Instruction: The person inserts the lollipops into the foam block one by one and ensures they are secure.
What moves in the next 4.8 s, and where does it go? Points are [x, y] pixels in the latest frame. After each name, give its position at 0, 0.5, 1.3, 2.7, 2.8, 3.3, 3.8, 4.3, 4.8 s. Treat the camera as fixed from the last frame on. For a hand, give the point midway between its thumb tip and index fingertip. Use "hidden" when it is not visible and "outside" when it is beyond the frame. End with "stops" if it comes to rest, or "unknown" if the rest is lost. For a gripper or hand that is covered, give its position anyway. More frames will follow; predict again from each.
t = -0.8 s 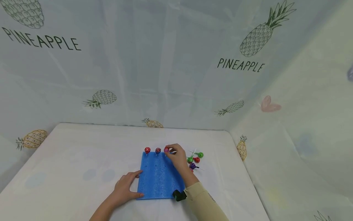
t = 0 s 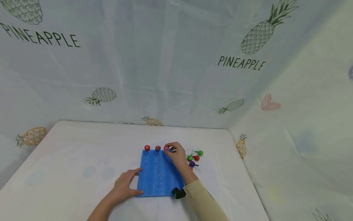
purple lollipop: [192, 164] [192, 164] hidden [208, 162] stops
right hand: [165, 150] [166, 150] [181, 158] [189, 161] [189, 161] [188, 161] [188, 161] [189, 159] [187, 157]

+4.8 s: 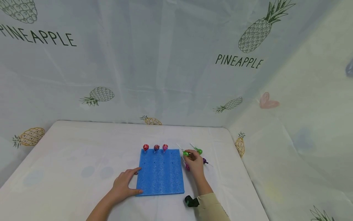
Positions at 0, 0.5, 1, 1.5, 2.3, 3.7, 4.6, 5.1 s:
green lollipop: [186, 153] [185, 152] [182, 152] [181, 152] [178, 150] [172, 148] stops
right hand: [185, 156] [184, 154] [182, 153] [180, 154] [178, 152] [172, 149] [172, 149] [179, 155]

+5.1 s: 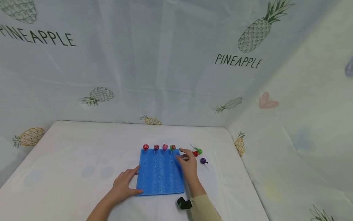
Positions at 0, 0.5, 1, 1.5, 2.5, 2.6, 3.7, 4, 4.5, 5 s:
pink lollipop: hidden [187, 168] [187, 168] [188, 167] [189, 167] [189, 167] [185, 169] [178, 169] [168, 170] [159, 168]
right hand: [178, 154] [188, 161] [192, 166] [191, 168] [189, 170] [190, 169] [186, 172] [179, 171] [167, 173] [158, 170]

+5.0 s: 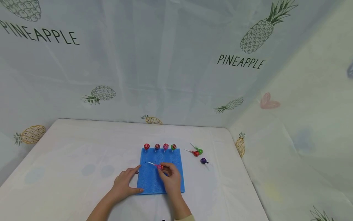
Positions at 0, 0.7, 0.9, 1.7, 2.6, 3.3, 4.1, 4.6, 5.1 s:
pink lollipop: [160, 167] [155, 166] [153, 165] [147, 157] [146, 155] stops
right hand: [159, 169] [152, 168] [151, 167] [145, 159] [143, 157] stops

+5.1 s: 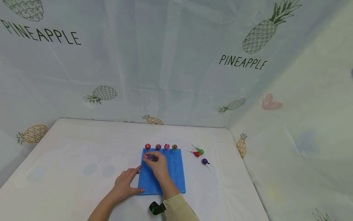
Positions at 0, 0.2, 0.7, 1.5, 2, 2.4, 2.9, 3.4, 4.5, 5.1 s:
purple lollipop: [205, 161] [205, 161] [205, 161] [205, 161] [211, 161] [213, 155] [211, 152] stops
right hand: [144, 158] [147, 158] [161, 160] [187, 160] [197, 158] [202, 156] [199, 154] [196, 156] [196, 159] [199, 159]

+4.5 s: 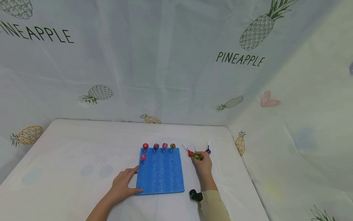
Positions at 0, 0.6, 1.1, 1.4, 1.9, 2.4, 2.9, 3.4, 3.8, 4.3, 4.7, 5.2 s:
green lollipop: [197, 157] [198, 156] [199, 155] [199, 155] [195, 156] [191, 154] [182, 152] [157, 153] stops
right hand: [194, 158] [198, 158] [200, 156] [201, 156] [198, 154] [188, 154] [178, 154] [168, 157] [157, 161] [154, 157] stops

